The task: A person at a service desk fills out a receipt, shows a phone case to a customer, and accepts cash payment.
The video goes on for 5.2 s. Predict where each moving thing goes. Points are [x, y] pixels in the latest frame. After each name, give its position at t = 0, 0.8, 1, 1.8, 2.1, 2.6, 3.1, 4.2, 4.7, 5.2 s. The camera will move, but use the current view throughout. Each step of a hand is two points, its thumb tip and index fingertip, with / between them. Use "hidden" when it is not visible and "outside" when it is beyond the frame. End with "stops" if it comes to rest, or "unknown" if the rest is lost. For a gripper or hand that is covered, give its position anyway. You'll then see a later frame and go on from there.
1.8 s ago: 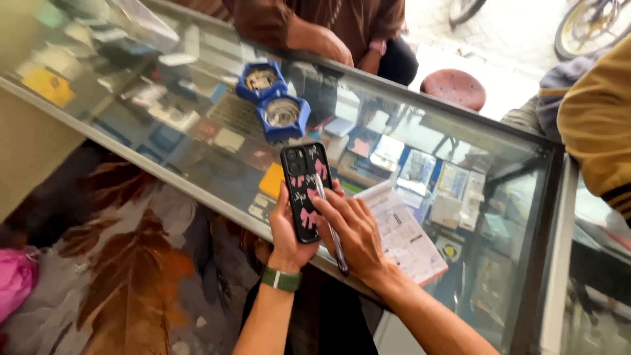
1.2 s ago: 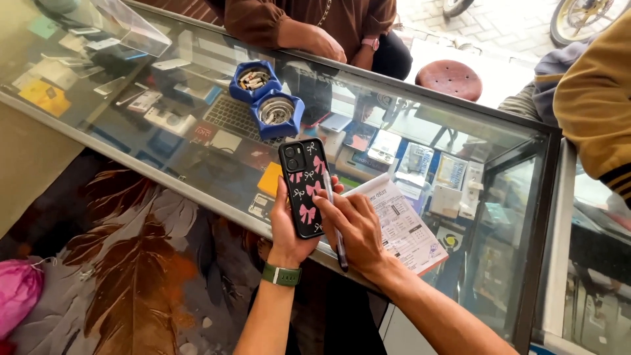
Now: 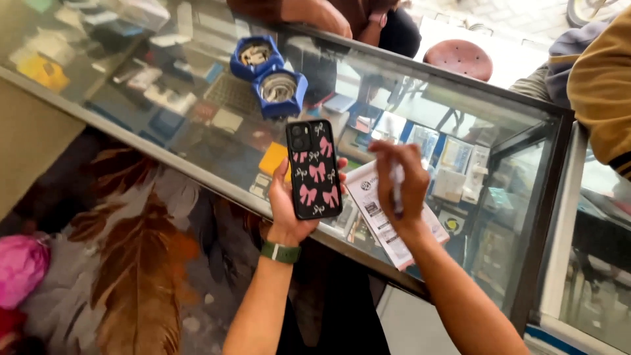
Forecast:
black phone in pink bow case: [314, 170] [311, 166] [309, 166] [309, 167] [311, 169] [310, 169] [316, 171] [288, 150] [285, 164] [285, 164]
purple and white pen: [396, 185] [515, 225] [437, 174] [323, 159] [330, 163] [455, 201] [502, 256] [497, 179] [485, 328] [466, 209]
receipt pad: [392, 215] [392, 215] [392, 215] [392, 215] [392, 215] [392, 215] [392, 215] [392, 215] [394, 209] [380, 182]
left hand: [285, 156]/[328, 151] [284, 157]/[326, 148] [281, 158]/[325, 150] [282, 158]/[311, 155] [283, 158]/[318, 153] [285, 153]/[328, 151] [289, 153]/[334, 148] [311, 162]/[276, 129] [376, 171]/[374, 144] [340, 186]/[335, 158]
right hand: [380, 150]/[372, 146] [526, 177]/[547, 167] [429, 124]/[452, 109] [303, 162]/[317, 136] [315, 156]/[324, 140] [414, 170]/[420, 163] [409, 254]/[435, 226] [468, 143]/[464, 139] [441, 276]/[445, 251] [437, 186]/[459, 167]

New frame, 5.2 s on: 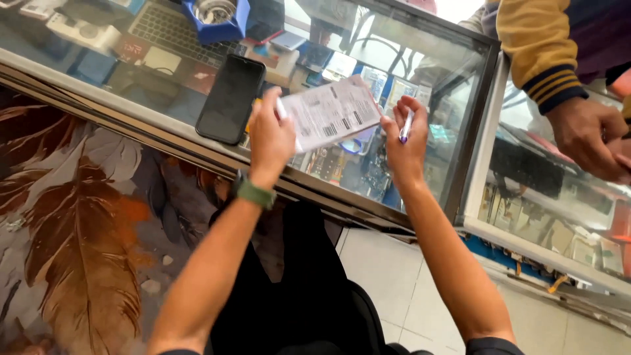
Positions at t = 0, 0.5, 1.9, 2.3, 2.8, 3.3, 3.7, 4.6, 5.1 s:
purple and white pen: [406, 123] [389, 95] outside [323, 9] outside stops
receipt pad: [330, 113] [334, 119] [283, 6] [292, 10] stops
left hand: [292, 123]/[285, 93] [321, 157]/[308, 132] [290, 55]/[285, 48] [301, 128]/[296, 98] [197, 101]/[199, 87] [157, 74]/[148, 64] [153, 76]/[150, 61] [159, 76]/[153, 55] [175, 73]/[166, 57]
right hand: [384, 119]/[403, 100] [374, 97]/[386, 74] [320, 5]/[339, 30] [333, 13]/[348, 47] [388, 144]/[394, 134] [372, 103]/[379, 87] [377, 91]/[379, 89] [389, 85]/[389, 83] [386, 77]/[384, 78]

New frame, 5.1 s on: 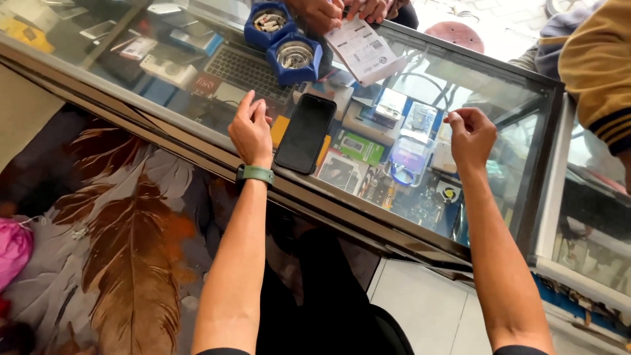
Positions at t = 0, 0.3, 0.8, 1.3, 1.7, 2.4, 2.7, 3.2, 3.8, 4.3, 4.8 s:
purple and white pen: outside outside outside outside outside outside outside outside outside outside [374, 68]
receipt pad: [364, 50] [364, 50] [364, 50] [364, 50] [364, 50] [364, 50] [364, 50] [364, 50] [364, 50] [363, 66] [368, 76]
left hand: [260, 105]/[254, 92] [256, 106]/[254, 93] [255, 109]/[251, 95] [256, 110]/[251, 95] [258, 108]/[250, 94] [259, 102]/[254, 96] [255, 111]/[253, 98] [255, 106]/[253, 97] [255, 108]/[250, 97] [360, 114]/[355, 100] [381, 101]/[348, 76]
right hand: [453, 112]/[450, 113] [452, 115]/[448, 115] [450, 117]/[446, 116] [448, 117]/[446, 118] [448, 115]/[444, 116] [458, 114]/[450, 135] [455, 113]/[453, 139] [457, 112]/[444, 123] [438, 116]/[441, 104] [382, 90]/[382, 89] [373, 67]/[385, 74]

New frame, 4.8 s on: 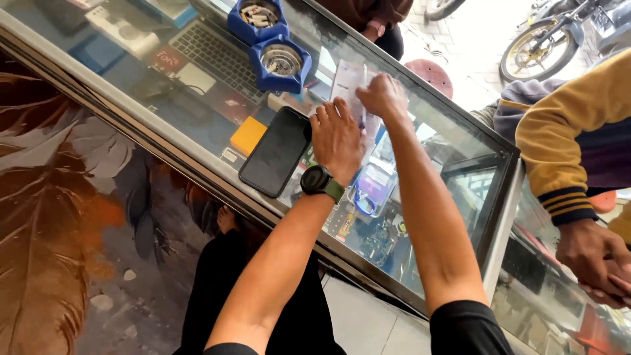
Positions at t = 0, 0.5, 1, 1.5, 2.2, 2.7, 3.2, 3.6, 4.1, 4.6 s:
purple and white pen: [364, 99] [422, 245] [422, 245] [422, 245] [422, 245] [422, 245] [422, 245] [422, 245] [422, 245] [460, 204]
receipt pad: [355, 104] [369, 171] [371, 173] [369, 179] [378, 179] [378, 182] [368, 182] [367, 176] [373, 177] [361, 175]
left hand: [364, 134]/[337, 101] [372, 188]/[369, 163] [383, 191]/[376, 182] [398, 192]/[390, 189] [399, 187]/[401, 173] [292, 114]/[288, 114] [286, 112]/[282, 113] [403, 243]/[398, 231] [338, 177]/[338, 162] [323, 154]/[340, 145]
right hand: [359, 94]/[369, 102] [419, 193]/[431, 202] [411, 201]/[420, 190] [403, 177]/[396, 178] [400, 168]/[393, 177] [409, 184]/[410, 197] [416, 188]/[417, 179] [422, 190]/[441, 182] [431, 192]/[433, 177] [449, 192]/[452, 185]

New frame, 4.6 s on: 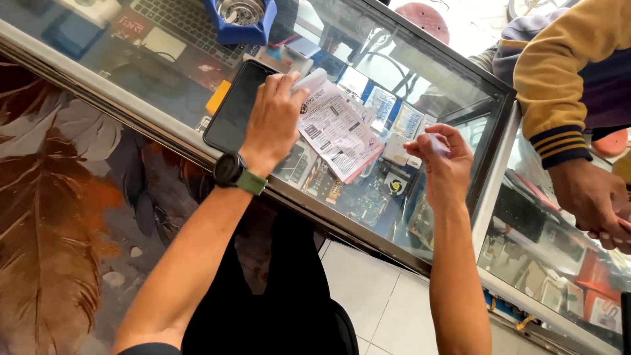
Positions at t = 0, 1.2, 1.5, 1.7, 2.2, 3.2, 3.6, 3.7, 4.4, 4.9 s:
purple and white pen: [436, 146] [398, 139] [408, 140] [403, 131] [418, 132] [388, 147] stops
receipt pad: [335, 126] [328, 117] [329, 120] [331, 119] [326, 119] [320, 119] stops
left hand: [290, 106]/[308, 93] [381, 215]/[363, 168] [381, 213]/[367, 172] [388, 225]/[367, 169] [375, 229]/[354, 168] [380, 225]/[352, 167] [380, 227]/[348, 177] stops
right hand: [426, 135]/[430, 129] [355, 140]/[352, 138] [368, 128]/[366, 125] [381, 115]/[380, 105] [389, 115]/[384, 109] [346, 144]/[343, 142] stops

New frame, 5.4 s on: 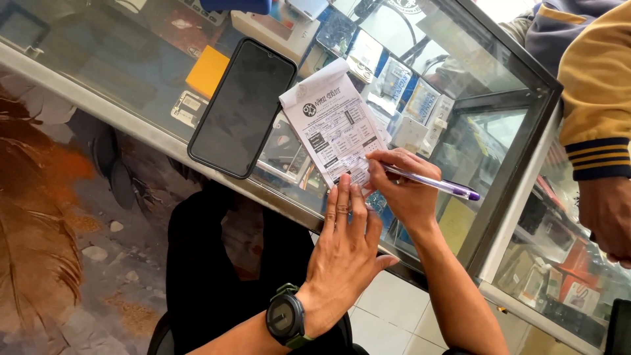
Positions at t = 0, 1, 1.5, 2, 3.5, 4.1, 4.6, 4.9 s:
purple and white pen: [424, 179] [548, 184] [435, 198] [459, 263] stops
receipt pad: [334, 125] [344, 142] [346, 140] [362, 182] [376, 206] [348, 186] [354, 167] [345, 177]
pink receipt sheet: hidden hidden hidden hidden [374, 197] [350, 182] [323, 181] outside
left hand: [397, 258]/[365, 202] [386, 227]/[367, 205] [362, 195]/[362, 162] [380, 213]/[381, 192] [360, 182]/[356, 163] [224, 93]/[222, 76] [303, 143]/[321, 107] [302, 124]/[303, 75]
right hand: [372, 162]/[368, 159] [500, 153]/[470, 162] [417, 195]/[432, 190] [394, 199]/[378, 195] [405, 197]/[391, 210] [395, 194]/[383, 203] [337, 216]/[332, 193] outside

